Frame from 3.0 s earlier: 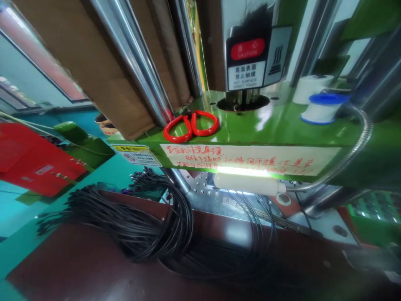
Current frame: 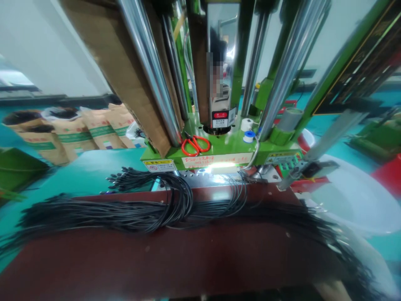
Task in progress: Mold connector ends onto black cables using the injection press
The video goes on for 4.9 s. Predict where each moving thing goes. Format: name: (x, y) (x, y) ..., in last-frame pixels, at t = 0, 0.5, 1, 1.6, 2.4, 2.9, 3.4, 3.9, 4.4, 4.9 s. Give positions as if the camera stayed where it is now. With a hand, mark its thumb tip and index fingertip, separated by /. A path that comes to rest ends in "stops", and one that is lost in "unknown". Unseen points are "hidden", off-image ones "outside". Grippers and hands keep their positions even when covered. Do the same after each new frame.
bunch of black cables with bare metal plugs: hidden hidden hidden (288, 218) (290, 213) (301, 263) outside (316, 262) (313, 273) (248, 244)
right hand: (309, 255)/(310, 242) (312, 270)/(305, 251) outside/(327, 268) outside/(314, 286) (286, 234)/(278, 215) (348, 264)/(312, 227) (352, 279)/(323, 262) (340, 237)/(324, 227) (336, 243)/(326, 247) (343, 238)/(326, 228)

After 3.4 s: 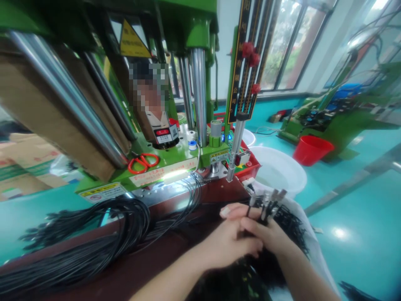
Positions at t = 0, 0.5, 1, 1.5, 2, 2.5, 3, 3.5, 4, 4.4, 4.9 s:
bunch of black cables with bare metal plugs: (258, 226) (239, 219) (230, 224) (185, 223) (244, 224) (234, 229) (214, 215) (216, 219) (229, 228) (226, 227) (225, 231)
metal connector fixture bar: (210, 180) (210, 180) (210, 180) (210, 180) (210, 180) (210, 180) (207, 179) (217, 190) (229, 196) stops
left hand: (258, 245)/(258, 242) (244, 219)/(247, 226) (233, 232)/(235, 227) (195, 219)/(201, 225) (250, 220)/(253, 225) (243, 208)/(244, 218) (216, 196)/(220, 205) (224, 201)/(222, 208) (238, 215)/(236, 218) (231, 208)/(230, 213) (234, 211)/(229, 219)
right hand: (244, 215)/(233, 214) (246, 196)/(241, 194) (240, 200)/(237, 205) (246, 196)/(239, 194) (248, 199)/(237, 184) (226, 204)/(217, 202) (215, 181)/(208, 178) (228, 201)/(230, 201) (241, 204)/(233, 206) (240, 207)/(234, 202) (239, 209)/(233, 203)

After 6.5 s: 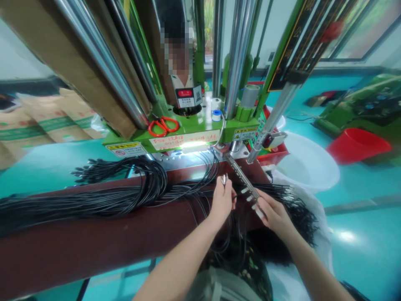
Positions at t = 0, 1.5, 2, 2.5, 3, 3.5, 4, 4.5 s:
bunch of black cables with bare metal plugs: (233, 215) (232, 220) (231, 221) (230, 221) (226, 222) (228, 223) (227, 206) (218, 198)
metal connector fixture bar: (246, 182) (245, 187) (242, 187) (242, 190) (239, 193) (249, 192) (224, 173) (212, 173)
left hand: (232, 179)/(231, 186) (232, 178)/(231, 187) (231, 179)/(230, 189) (226, 177)/(222, 185) (227, 178)/(220, 185) (224, 182)/(226, 181) (203, 198)/(208, 198) (187, 161)/(184, 158)
right hand: (258, 197)/(250, 190) (259, 199)/(251, 192) (257, 204)/(248, 192) (258, 202)/(249, 194) (255, 207)/(246, 193) (264, 201)/(257, 194) (236, 176)/(232, 176) (221, 157)/(219, 153)

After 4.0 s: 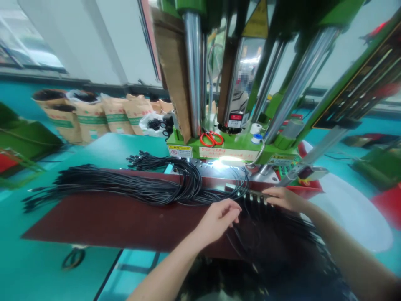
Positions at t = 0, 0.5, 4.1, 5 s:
bunch of black cables with bare metal plugs: (251, 227) (235, 210) stops
metal connector fixture bar: (252, 193) (223, 187) stops
left hand: (238, 210)/(242, 212) (222, 172)/(219, 170) (244, 172)/(250, 172) (247, 178)/(254, 179)
right hand: (266, 199)/(260, 198) (252, 177)/(249, 172) (253, 147)/(251, 153) (256, 153)/(255, 155)

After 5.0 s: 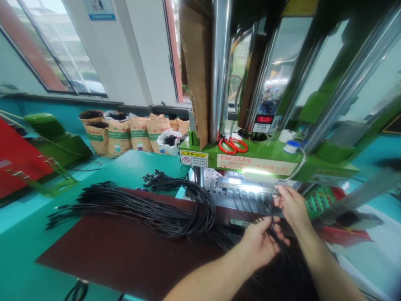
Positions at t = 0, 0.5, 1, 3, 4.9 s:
bunch of black cables with bare metal plugs: hidden hidden (263, 259) (266, 217) (253, 195)
metal connector fixture bar: (240, 223) (240, 223) (240, 223) hidden (246, 177)
bunch of black cables with molded plugs: (263, 219) (256, 227) (256, 252) hidden (236, 231)
metal connector fixture bar: (254, 188) (256, 195) (257, 215) (247, 212) (247, 212)
left hand: (269, 217)/(277, 218) (267, 235)/(273, 244) (276, 282)/(280, 290) (275, 224)/(271, 222) (233, 179)/(236, 179)
right hand: (278, 185)/(276, 187) (281, 189)/(278, 190) (281, 203)/(279, 204) unknown

